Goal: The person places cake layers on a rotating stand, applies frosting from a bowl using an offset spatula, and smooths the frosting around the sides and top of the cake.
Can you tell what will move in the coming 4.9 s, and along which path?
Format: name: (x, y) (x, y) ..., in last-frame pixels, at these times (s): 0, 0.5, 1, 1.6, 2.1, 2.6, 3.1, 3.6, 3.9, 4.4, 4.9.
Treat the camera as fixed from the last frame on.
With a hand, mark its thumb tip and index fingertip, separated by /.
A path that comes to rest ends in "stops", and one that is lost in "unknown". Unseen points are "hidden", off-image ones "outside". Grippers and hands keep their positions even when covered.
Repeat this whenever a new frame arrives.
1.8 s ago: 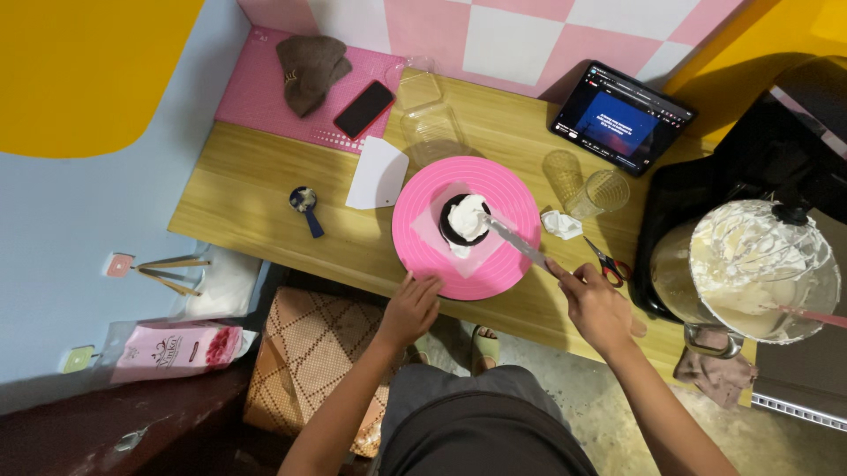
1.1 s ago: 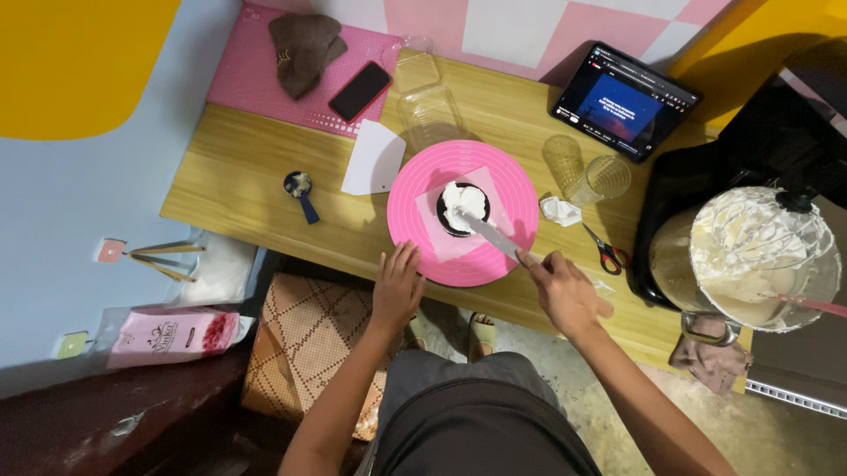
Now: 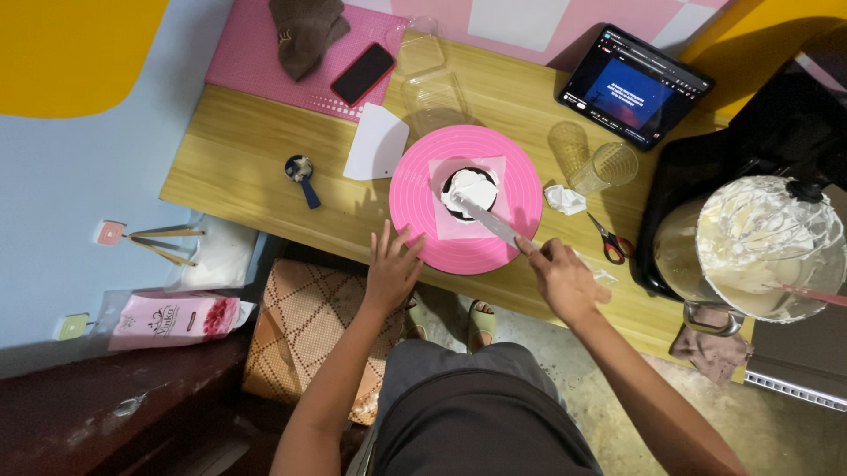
metal icing spatula with wooden handle: (519, 242) (541, 232) (547, 226) (524, 236) (529, 233) (529, 231) (755, 269) (783, 310) (760, 286) (761, 291) (626, 264)
left hand: (422, 261)/(423, 235) (436, 274)/(439, 245) (432, 267)/(427, 235) (438, 271)/(432, 238) (428, 257)/(423, 226) (433, 267)/(428, 235) (543, 278)/(558, 265) (647, 265)/(659, 221) (651, 265)/(659, 219) (642, 233)/(663, 186) (430, 186)/(426, 160)
right hand: (537, 264)/(518, 241) (557, 257)/(542, 235) (567, 247)/(547, 225) (540, 255)/(524, 234) (545, 257)/(530, 234) (552, 248)/(527, 224) (767, 294)/(754, 295) (804, 324)/(798, 325) (752, 281)/(753, 274) (762, 286)/(753, 280) (637, 277)/(627, 274)

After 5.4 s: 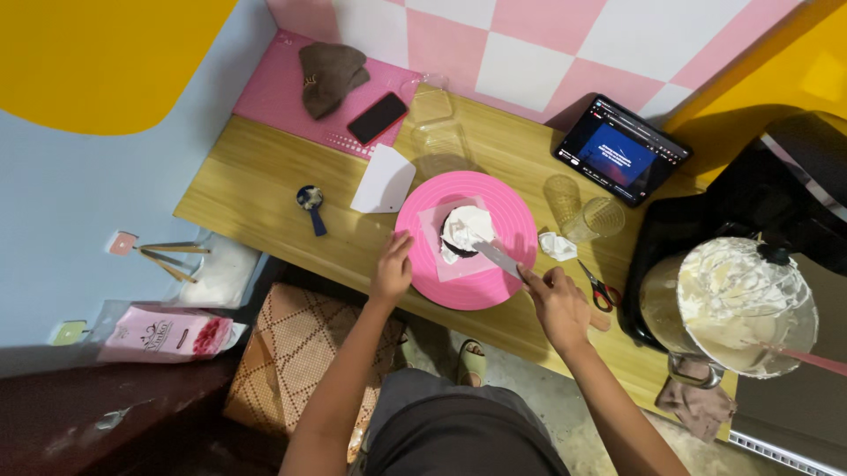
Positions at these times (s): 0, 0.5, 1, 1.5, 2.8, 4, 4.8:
metal icing spatula with wooden handle: (523, 274) (531, 273) (505, 279) (522, 268) (512, 275) (523, 297) (713, 415)
left hand: (406, 256)/(413, 236) (422, 281)/(426, 269) (410, 277)/(415, 258) (408, 277)/(413, 257) (415, 286)/(413, 260) (425, 290)/(428, 275) (605, 344)/(624, 340)
right hand: (528, 289)/(521, 268) (538, 291)/(533, 273) (511, 294)/(505, 277) (529, 284)/(520, 263) (518, 293)/(513, 273) (534, 316)/(531, 304) (721, 434)/(714, 445)

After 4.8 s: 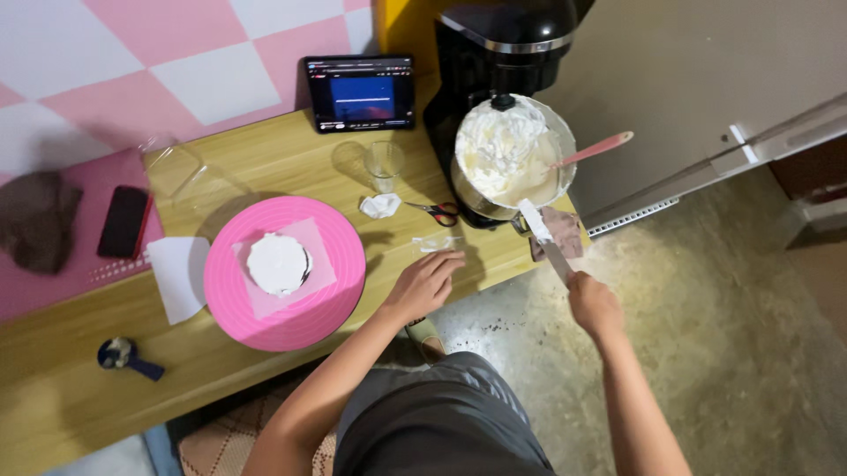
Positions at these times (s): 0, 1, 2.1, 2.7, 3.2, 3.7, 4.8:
metal icing spatula with wooden handle: (561, 266) (563, 258) (379, 278) (381, 282) (421, 255) (416, 252) (565, 238)
left hand: (448, 278)/(458, 264) (376, 314)/(380, 307) (317, 347)/(311, 327) (317, 345)/(312, 325) (320, 341)/(312, 323) (401, 307)/(396, 276) (390, 233)/(385, 214)
right hand: (572, 276)/(576, 286) (578, 278)/(553, 250) (394, 281)/(401, 277) (396, 284)/(405, 282) (438, 265)/(436, 261) (441, 273)/(427, 255) (604, 247)/(580, 232)

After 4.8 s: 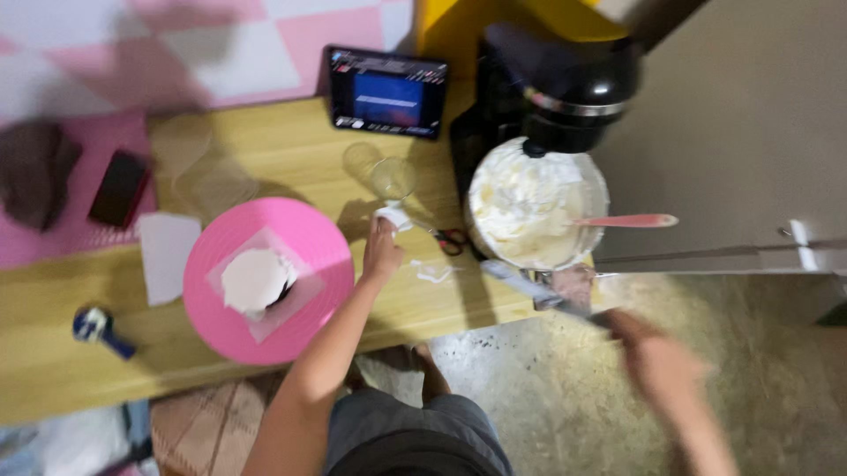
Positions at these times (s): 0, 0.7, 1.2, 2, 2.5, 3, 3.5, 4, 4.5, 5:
metal icing spatula with wooden handle: (582, 313) (611, 251) (567, 247) (551, 262) (354, 295) (339, 268) (334, 296) (244, 321) (193, 322) (170, 306)
pink cake turntable: (269, 282) (269, 282) (269, 282) (269, 282) (279, 280) (293, 279) (299, 269) (301, 276) stops
small chocolate cake with white frosting: (257, 280) (257, 280) (257, 280) (257, 280) (269, 275) (285, 267) (289, 254) (294, 264) stops
left hand: (393, 247)/(391, 226) (475, 265)/(473, 223) (468, 264)/(472, 226) (342, 301)/(331, 287) (203, 342)/(176, 322) (189, 286)/(186, 270) (222, 332)/(222, 325) (237, 342)/(238, 339) (197, 324)/(198, 320) (216, 328)/(222, 313)
right hand: (627, 337)/(601, 310) (622, 251)/(628, 259) (565, 244)/(567, 245) (564, 273)/(567, 272) (362, 295)/(373, 301) (345, 268)/(359, 267) (333, 303)/(339, 292) (252, 331)/(241, 316) (202, 335)/(184, 323) (183, 318)/(189, 319)

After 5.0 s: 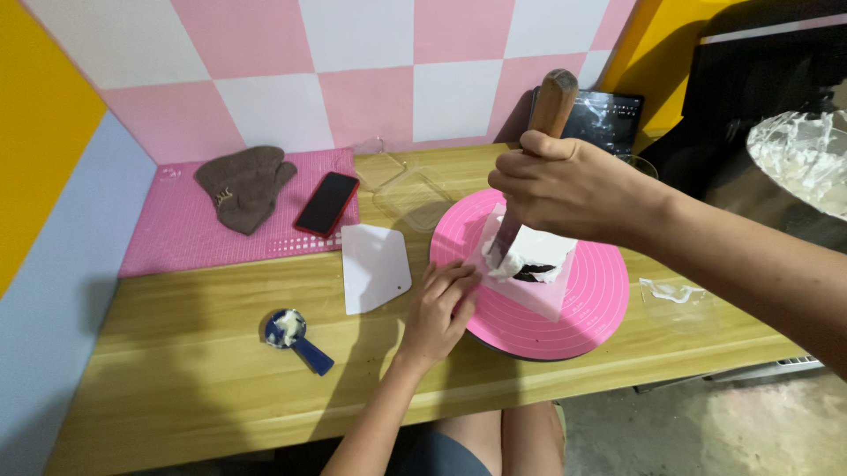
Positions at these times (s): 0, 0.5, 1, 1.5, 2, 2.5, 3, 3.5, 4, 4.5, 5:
metal icing spatula with wooden handle: (529, 178) (523, 174) (550, 186) (523, 184) (515, 172) (512, 173) (523, 189) (522, 190) (783, 140) outside outside
pink cake turntable: (528, 274) (528, 273) (526, 272) (531, 279) (527, 277) (529, 277) (520, 274) (518, 276) (520, 269) (501, 263) (501, 263)
left hand: (472, 294)/(476, 278) (473, 298)/(482, 279) (470, 295)/(479, 280) (537, 350)/(537, 316) (519, 346)/(527, 313) (553, 359)/(541, 312) (481, 317)/(492, 298) (475, 318)/(487, 300) (528, 331)/(526, 302) (760, 267)/(749, 221) (738, 239)/(723, 200)
right hand: (537, 198)/(549, 197) (533, 208)/(545, 206) (556, 203)/(564, 202) (542, 205)/(547, 204) (527, 196)/(540, 194) (525, 196)/(545, 198) (542, 215)/(558, 215) (537, 218)/(553, 217) (816, 136)/outside outside outside/(846, 204)

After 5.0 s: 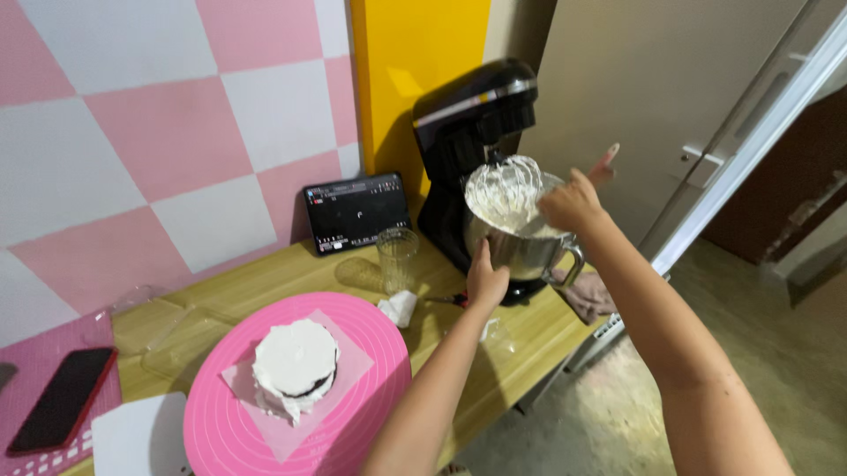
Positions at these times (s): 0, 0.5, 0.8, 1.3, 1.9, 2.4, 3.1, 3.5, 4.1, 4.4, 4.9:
metal icing spatula with wooden handle: (569, 198) (597, 206) (528, 217) (315, 296) (192, 352) (184, 353) (178, 348) (201, 362) (195, 366) (179, 356) (154, 334)
pink cake turntable: (298, 386) (298, 386) (298, 386) (308, 389) (307, 397) (309, 395) (314, 395) (314, 392) (312, 395) (318, 399) (311, 396)
small chocolate cake with white frosting: (296, 362) (296, 362) (296, 362) (282, 372) (278, 384) (282, 384) (288, 383) (291, 379) (290, 380) (299, 386) (285, 381)
left hand: (502, 268)/(481, 240) (470, 293)/(462, 237) (318, 338)/(320, 304) outside/(254, 472) outside outside/(253, 464) outside/(282, 461) (219, 463)/(235, 440) (214, 475)/(223, 461) outside/(294, 460) outside/(301, 447)
right hand: (552, 215)/(549, 218) (594, 210)/(597, 209) (544, 214)/(545, 228) (349, 295)/(305, 306) (212, 371)/(214, 373) (213, 365)/(220, 361) (206, 370)/(224, 367) (227, 378)/(238, 373) (221, 383)/(232, 379) (208, 373)/(223, 370) (180, 355)/(198, 352)

